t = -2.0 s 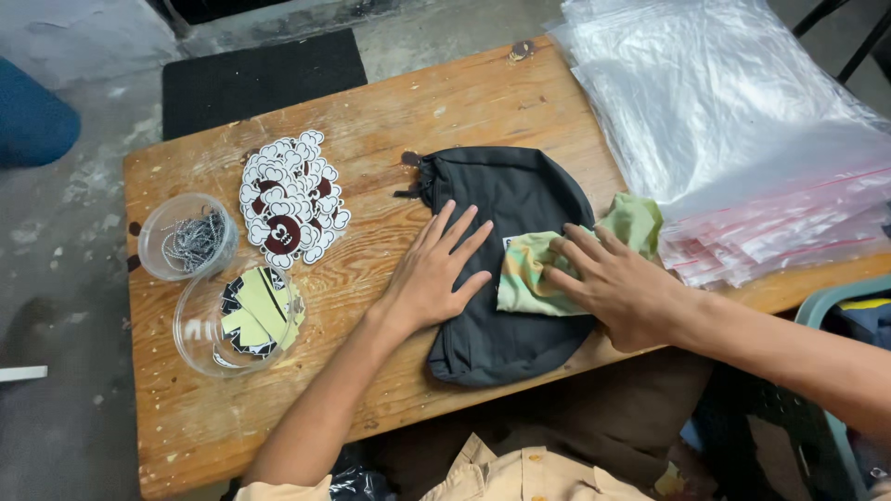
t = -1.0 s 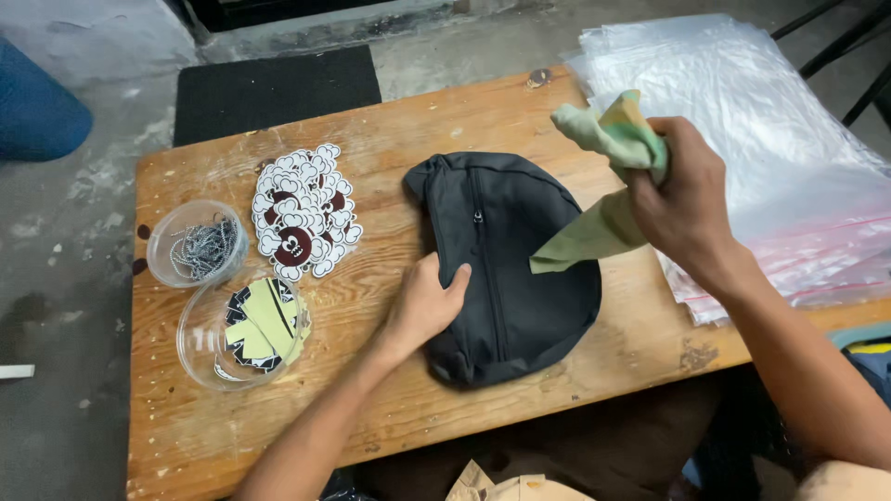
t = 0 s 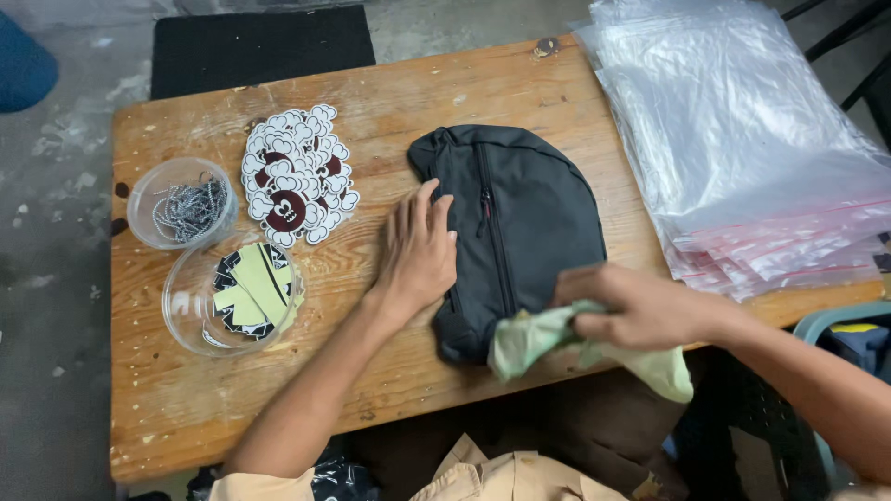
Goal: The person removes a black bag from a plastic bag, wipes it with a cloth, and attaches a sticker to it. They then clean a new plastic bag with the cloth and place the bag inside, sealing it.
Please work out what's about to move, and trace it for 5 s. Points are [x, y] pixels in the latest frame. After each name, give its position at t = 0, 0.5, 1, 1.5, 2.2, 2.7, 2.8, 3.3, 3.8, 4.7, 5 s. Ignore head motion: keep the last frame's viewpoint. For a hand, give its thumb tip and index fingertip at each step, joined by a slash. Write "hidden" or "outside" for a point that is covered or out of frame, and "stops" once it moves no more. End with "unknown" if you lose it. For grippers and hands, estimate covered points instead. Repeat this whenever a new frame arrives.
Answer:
light green cloth: [571, 345] [493, 168] [587, 261] [558, 213] [522, 208] [495, 165] [474, 147] [531, 398] [498, 174] outside outside
left hand: [450, 233]/[450, 197] [500, 273]/[497, 216] [497, 272]/[498, 215] [498, 276]/[498, 225] [466, 245]/[462, 201] [453, 234]/[451, 191] [452, 233]/[451, 188] [455, 235]/[453, 191] [494, 265]/[489, 213] [496, 273]/[508, 220] [506, 270]/[520, 226]
right hand: [579, 328]/[549, 324] [491, 176]/[481, 146] [588, 307]/[571, 263] [528, 274]/[528, 235] [518, 262]/[508, 242] [502, 168]/[496, 143] [476, 187]/[475, 162] [555, 390]/[538, 385] [512, 177]/[500, 150] outside outside

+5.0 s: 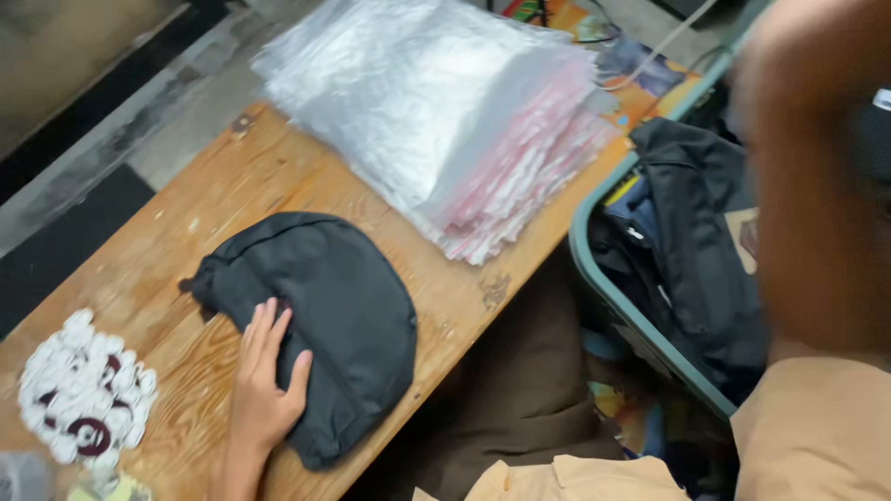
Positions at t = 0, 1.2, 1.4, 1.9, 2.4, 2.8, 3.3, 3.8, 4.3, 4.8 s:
black zippered waist bag: [317, 331] [226, 327] [245, 314] [302, 321] stops
light green cloth: [822, 112] [422, 106] stops
maroon and white cartoon sticker tag: [89, 436] [89, 436] [89, 436] [89, 436] [89, 436] [89, 436] [89, 436] [86, 430] [85, 418] [135, 379]
left hand: [302, 356]/[285, 313] [71, 459]/[98, 427] [68, 480]/[97, 452] outside outside outside outside outside outside [101, 393]/[94, 390]
right hand: [506, 59]/outside [193, 321]/[231, 320] [256, 262]/[271, 270] [221, 333]/[231, 316] [13, 461]/[5, 458] [19, 473]/[27, 460] outside [103, 444]/[58, 408] [84, 422]/[44, 402] [154, 346]/[161, 344]

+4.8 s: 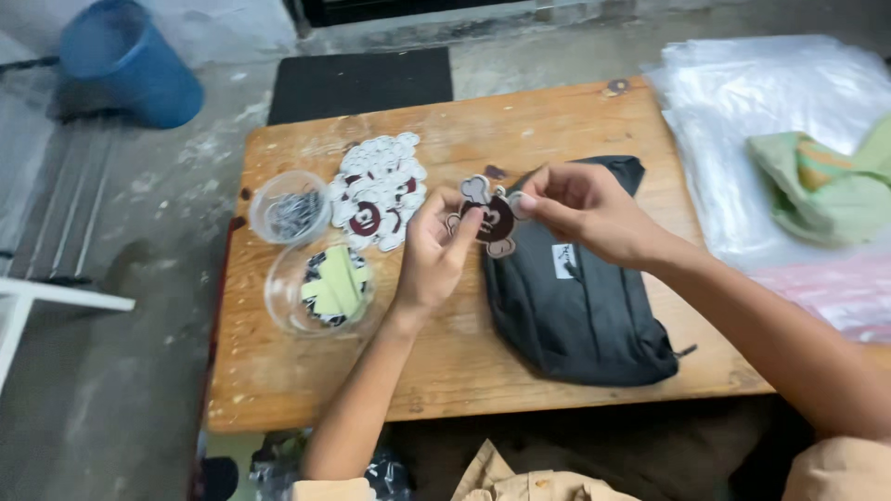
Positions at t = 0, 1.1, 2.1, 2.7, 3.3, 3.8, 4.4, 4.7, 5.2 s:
maroon and white cartoon sticker tag: [487, 217] [604, 303] [601, 307] [610, 327] [603, 319] [605, 320] stops
thin grey tag string: hidden [640, 291] [636, 299] hidden hidden [637, 327] [662, 325] [662, 321] [654, 324]
left hand: [479, 210]/[469, 205] [602, 286]/[609, 282] [596, 283]/[609, 282] [597, 317]/[623, 291] [627, 339]/[653, 303] [640, 332]/[651, 319] [643, 332]/[637, 334] [640, 331]/[634, 333] [657, 329]/[654, 327]
right hand: [521, 206]/[522, 208] [636, 297]/[629, 291] [643, 304]/[643, 304] [645, 336]/[643, 331] [652, 341]/[648, 336] [661, 336]/[650, 324] [690, 322]/[678, 316] [688, 320]/[677, 310] [668, 331]/[669, 334]

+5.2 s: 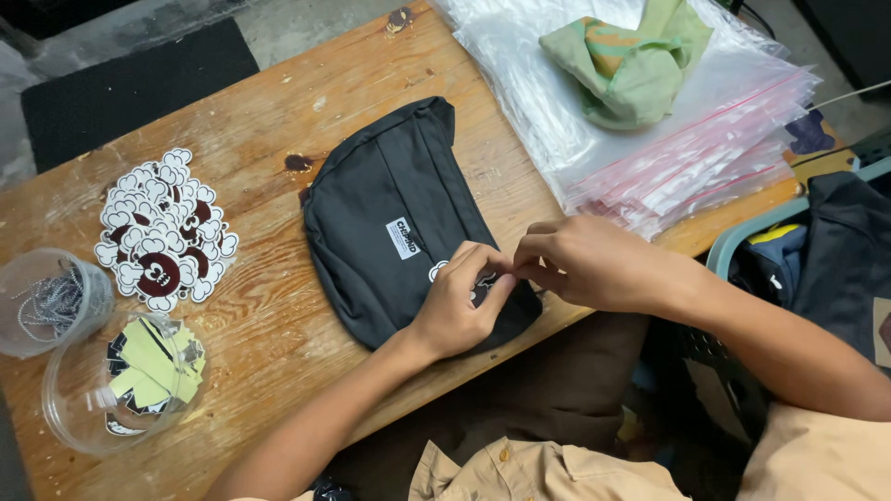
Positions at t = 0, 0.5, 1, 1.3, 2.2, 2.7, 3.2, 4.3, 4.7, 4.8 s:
left hand: [511, 277]/[509, 277] [509, 271]/[510, 275] [510, 274]/[515, 276] [510, 275]/[515, 277] [507, 280]/[515, 280] [507, 282]/[512, 280] [512, 282]/[512, 282] [514, 276]/[508, 282] [510, 268]/[514, 271] [498, 260]/[514, 256]
right hand: [525, 273]/[529, 276] [531, 301]/[536, 285] [534, 301]/[537, 288] [538, 289]/[537, 280] [524, 267]/[529, 270] [526, 268]/[529, 269] [526, 270]/[528, 267] [522, 293]/[529, 286] [517, 289]/[530, 289] [515, 290]/[528, 287]

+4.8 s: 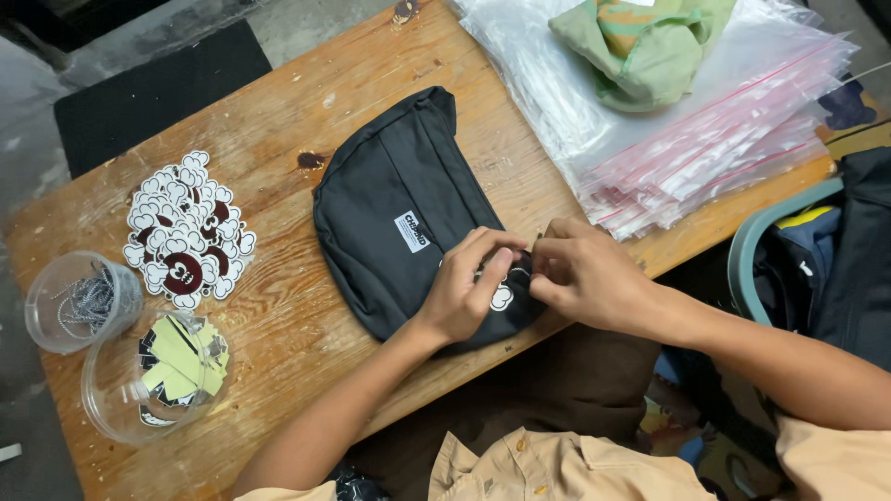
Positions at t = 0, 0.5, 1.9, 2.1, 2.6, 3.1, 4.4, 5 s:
left hand: [508, 251]/[525, 247] [476, 239]/[516, 235] [515, 259]/[509, 262] [516, 259]/[512, 260] [514, 261]/[514, 261] [516, 259]/[512, 259] [516, 270]/[506, 270] [510, 259]/[519, 256]
right hand: [528, 282]/[541, 278] [505, 285]/[509, 275] [527, 258]/[520, 234] [529, 255]/[520, 248] [527, 248]/[521, 239] [523, 256]/[516, 249] [522, 263]/[519, 265] [519, 264]/[531, 259]

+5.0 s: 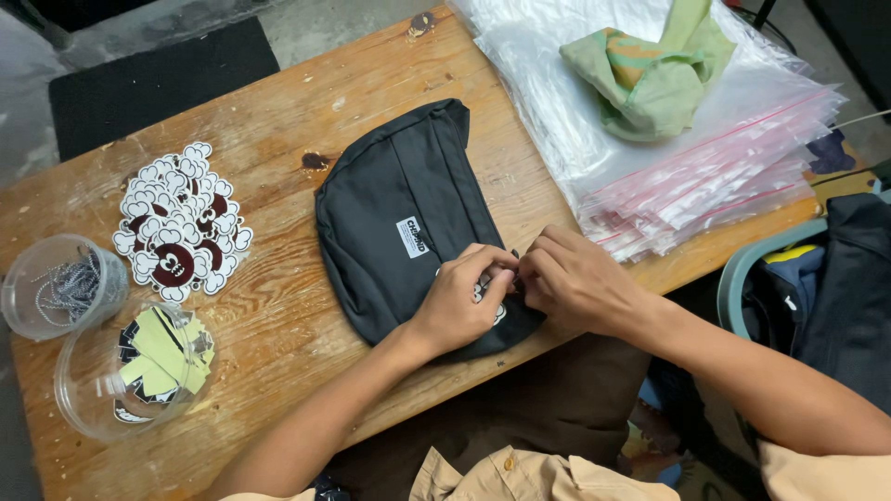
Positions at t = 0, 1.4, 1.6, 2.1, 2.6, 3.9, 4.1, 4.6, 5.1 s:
left hand: [508, 275]/[518, 272] [505, 280]/[498, 290] [507, 276]/[501, 287] [511, 277]/[512, 276] [514, 282]/[513, 284] stops

